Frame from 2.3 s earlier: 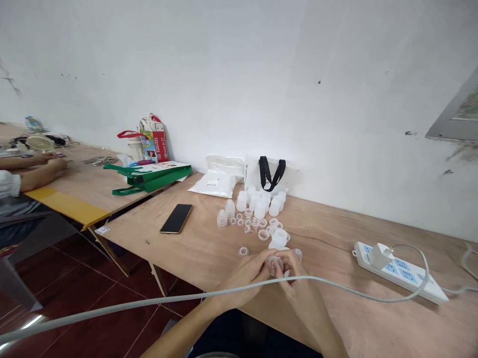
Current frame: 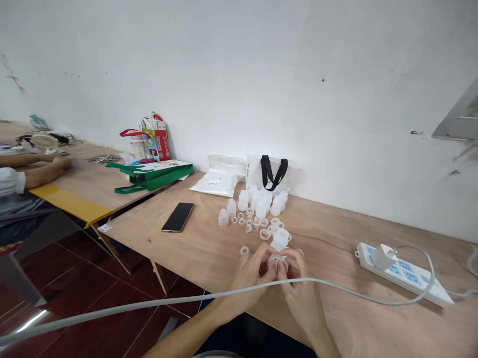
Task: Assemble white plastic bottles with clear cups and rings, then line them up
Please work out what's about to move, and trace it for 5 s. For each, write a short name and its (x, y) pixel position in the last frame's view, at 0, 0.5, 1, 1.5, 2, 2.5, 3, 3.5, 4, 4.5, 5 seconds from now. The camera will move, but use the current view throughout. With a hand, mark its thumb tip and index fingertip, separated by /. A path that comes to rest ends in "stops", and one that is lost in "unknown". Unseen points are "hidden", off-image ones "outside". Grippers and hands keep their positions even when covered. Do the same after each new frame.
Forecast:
clear ring with nipple: (277, 263) (271, 253) (267, 247) (244, 240) stops
clear plastic screw ring: hidden (264, 265) (264, 265) (264, 265) (264, 265) (264, 264) (253, 280) (280, 259) (273, 260) (272, 256) (273, 254)
clear silicone nipple: (245, 251) (245, 251) (245, 251) (245, 251) (245, 251) (246, 249) (246, 237) (255, 243) (257, 253) (270, 258) (272, 255)
left hand: (279, 262)/(279, 261) (273, 251)/(278, 250) (268, 243)/(274, 241) (242, 243)/(251, 233) (245, 245)/(247, 242) (247, 249)/(251, 254) (253, 235)/(257, 232) (260, 252)/(256, 238) (274, 266)/(263, 248) (273, 269)/(269, 269) (272, 262)/(269, 260)

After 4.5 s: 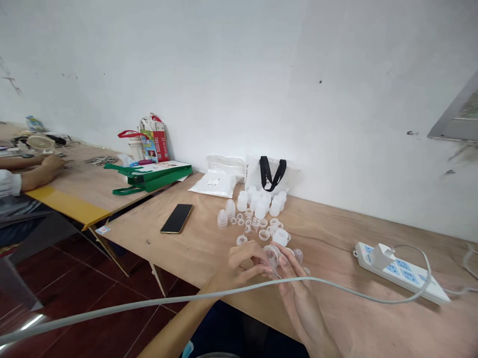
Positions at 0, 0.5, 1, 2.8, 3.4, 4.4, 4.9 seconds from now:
clear plastic screw ring: (271, 257) (272, 254) (272, 256) (279, 263) (279, 268) (281, 266) (279, 270)
clear silicone nipple: (269, 259) (271, 255) (271, 257) (278, 262) (278, 267) (281, 265) (278, 269)
left hand: (272, 269)/(269, 269) (271, 262)/(269, 260) (266, 257)/(268, 258) (275, 261)/(264, 273) (272, 261)/(261, 275) (275, 271)/(268, 275) (272, 263)/(267, 269)
right hand: (283, 255)/(273, 243) (284, 255)/(273, 245) (281, 257)/(272, 247) (277, 262)/(276, 257) (279, 262)/(279, 267) (281, 267)/(283, 273) (278, 265)/(277, 268)

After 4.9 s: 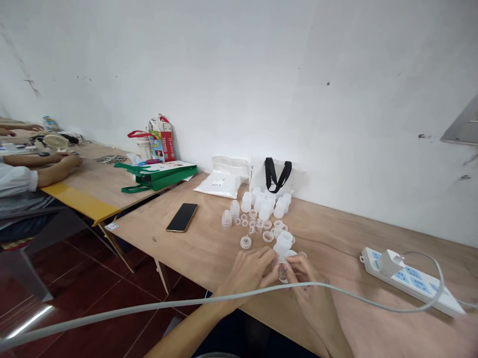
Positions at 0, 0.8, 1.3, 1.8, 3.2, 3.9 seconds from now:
clear plastic screw ring: (284, 272) (282, 269) (281, 270) (279, 261) (279, 270) (256, 257)
clear silicone nipple: (283, 271) (281, 267) (280, 268) (278, 259) (278, 267) (255, 249)
left hand: (276, 265)/(271, 271) (277, 262)/(270, 271) (276, 262)/(269, 270) (279, 264)/(270, 273) (283, 263)/(269, 286) (264, 260)/(251, 262)
right hand: (283, 267)/(281, 270) (283, 264)/(277, 260) (283, 264)/(278, 263) (282, 264)/(278, 259) (276, 269)/(280, 277) (288, 270)/(282, 265)

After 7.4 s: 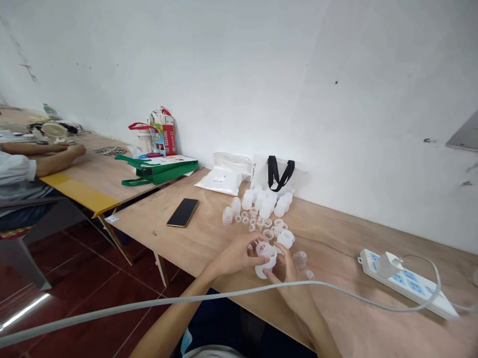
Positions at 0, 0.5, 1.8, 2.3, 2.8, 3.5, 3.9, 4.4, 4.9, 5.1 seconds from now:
white plastic bottle: (265, 263) (271, 264) (279, 267) (288, 268) (286, 270) (280, 266) (288, 271) (297, 271) (294, 275) (286, 274)
clear plastic screw ring: (263, 249) (267, 251) (288, 261) (293, 266) (287, 269) (283, 266) (290, 263) (296, 264) (290, 264) (280, 258)
clear silicone nipple: (262, 246) (268, 247) (292, 261) hidden hidden hidden (296, 263) (302, 262) (293, 261) (282, 254)
left hand: (271, 259)/(270, 247) (273, 262)/(271, 253) (285, 279)/(279, 263) (283, 282)/(279, 258) (278, 286)/(277, 261) (274, 281)/(275, 260) (286, 273)/(279, 268) (293, 284)/(282, 265) (259, 248)/(252, 240) (257, 251)/(252, 238)
right hand: (269, 269)/(273, 245) (263, 273)/(263, 259) (282, 266)/(280, 255) (293, 262)/(288, 266) (289, 265)/(282, 260) (278, 269)/(276, 265) (290, 268)/(286, 256) (291, 264)/(285, 257) (283, 266)/(284, 253) (275, 266)/(277, 257)

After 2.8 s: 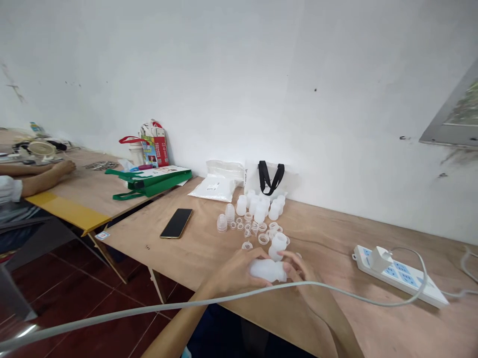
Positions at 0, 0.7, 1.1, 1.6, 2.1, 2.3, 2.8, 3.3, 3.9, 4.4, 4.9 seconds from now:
white plastic bottle: (265, 270) (261, 267) (260, 269) (271, 268) (275, 275) (269, 274) (267, 280) stops
white plastic bottle: (278, 246) (278, 246) (278, 246) (278, 246) (278, 246) (278, 246) (278, 246) (285, 245) (280, 254) (261, 261) (268, 264)
clear ring with nipple: (247, 247) (247, 247) (247, 247) (247, 247) (247, 247) (247, 247) (248, 247) (249, 236) (261, 267) (275, 267) (293, 266)
clear plastic screw ring: (282, 271) (278, 268) (284, 265) (290, 265) (284, 266) (275, 261) (274, 263) (274, 263) hidden hidden hidden
clear silicone nipple: hidden hidden (289, 264) (295, 263) (287, 263) (277, 257) (275, 259) (275, 259) hidden hidden hidden
left hand: (273, 289)/(271, 264) (269, 284)/(269, 264) (278, 276)/(273, 271) (287, 285)/(276, 268) (255, 252)/(247, 245) (253, 256)/(248, 243) (252, 251)/(248, 248) (259, 242)/(255, 229) (278, 293)/(274, 259) (276, 268)/(270, 249) (277, 276)/(272, 249)
right hand: (282, 267)/(277, 263) (273, 272)/(271, 268) (283, 270)/(280, 258) (284, 266)/(279, 259) (277, 269)/(278, 256) (270, 270)/(272, 260) (289, 254)/(286, 244) (294, 252)/(292, 252) (294, 266)/(292, 264) (274, 276)/(280, 256) (284, 271)/(287, 256)

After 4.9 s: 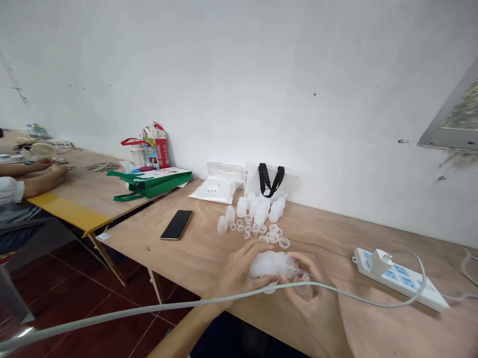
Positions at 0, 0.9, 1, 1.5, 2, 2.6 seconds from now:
white plastic bottle: (268, 266) (268, 275) stops
clear ring with nipple: (292, 267) (294, 275) (294, 275) (291, 276) (292, 279) (296, 274)
left hand: (276, 278)/(272, 250) (279, 299)/(278, 264) (279, 299)/(279, 264) (274, 294)/(277, 264) (276, 304)/(276, 270) (282, 299)/(278, 268)
right hand: (283, 273)/(287, 258) (288, 273)/(286, 281) (285, 284)/(282, 269) (282, 285)/(277, 264) (279, 289)/(277, 273) (285, 283)/(278, 263)

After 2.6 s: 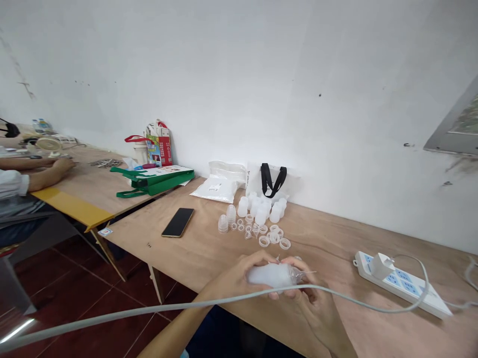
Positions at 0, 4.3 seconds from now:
clear ring with nipple: (297, 275) (283, 267)
right hand: (286, 284)/(279, 264) (282, 274)/(281, 249)

